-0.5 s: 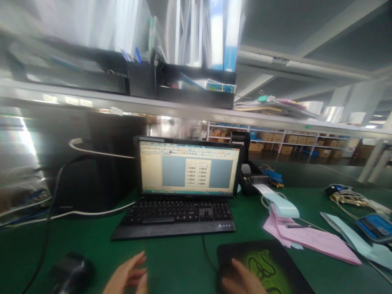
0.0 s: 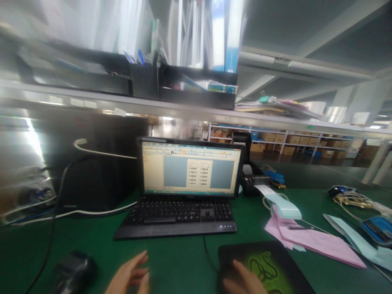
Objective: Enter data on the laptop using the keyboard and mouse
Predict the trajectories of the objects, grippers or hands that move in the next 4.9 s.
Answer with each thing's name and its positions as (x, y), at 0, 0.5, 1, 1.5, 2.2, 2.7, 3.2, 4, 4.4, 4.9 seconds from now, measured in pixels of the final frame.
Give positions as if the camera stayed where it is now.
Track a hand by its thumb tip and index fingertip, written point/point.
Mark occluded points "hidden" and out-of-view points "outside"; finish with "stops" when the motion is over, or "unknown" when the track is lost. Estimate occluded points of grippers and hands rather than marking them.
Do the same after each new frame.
black wired computer mouse: hidden (234, 287) (236, 292) (236, 292) (236, 292) outside outside (235, 292) stops

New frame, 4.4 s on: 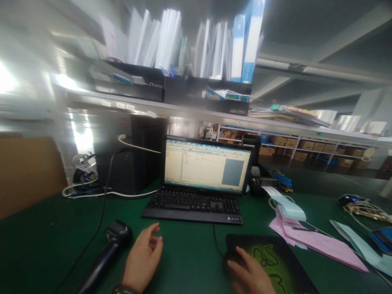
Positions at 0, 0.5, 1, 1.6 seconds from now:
right hand: (243, 280)/(231, 263) (242, 280)/(231, 264) (224, 214)/(220, 209) (204, 199)/(206, 198)

